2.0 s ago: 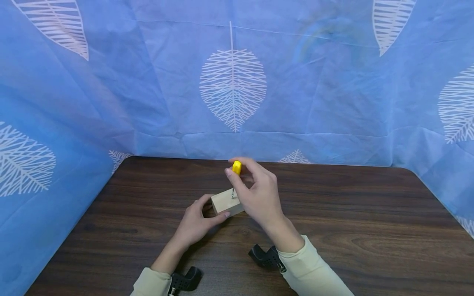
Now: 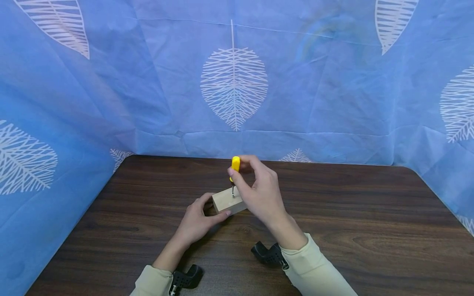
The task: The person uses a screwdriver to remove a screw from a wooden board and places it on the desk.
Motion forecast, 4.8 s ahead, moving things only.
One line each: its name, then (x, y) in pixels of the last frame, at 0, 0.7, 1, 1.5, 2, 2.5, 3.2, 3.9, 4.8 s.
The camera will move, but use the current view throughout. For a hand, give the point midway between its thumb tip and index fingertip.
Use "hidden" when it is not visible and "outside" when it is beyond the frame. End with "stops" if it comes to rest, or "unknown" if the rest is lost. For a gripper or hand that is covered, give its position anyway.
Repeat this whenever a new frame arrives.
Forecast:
yellow-handled screwdriver: (235, 173) (236, 174) (233, 175) (236, 175) (239, 177) (235, 177) (233, 177) (233, 177) (322, 214)
right hand: (236, 167) (231, 169) (236, 168) (240, 170) (236, 171) (228, 168) (233, 172) (232, 173) (323, 203)

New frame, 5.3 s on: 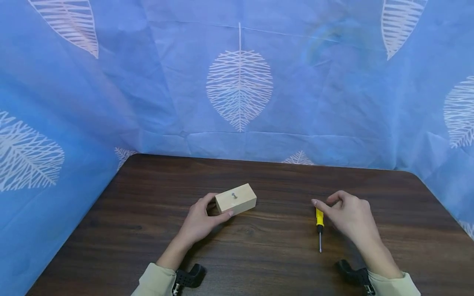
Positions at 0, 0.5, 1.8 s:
small metal screw: (234, 196) (234, 196) (285, 225)
right hand: (322, 203) (241, 200) (292, 226)

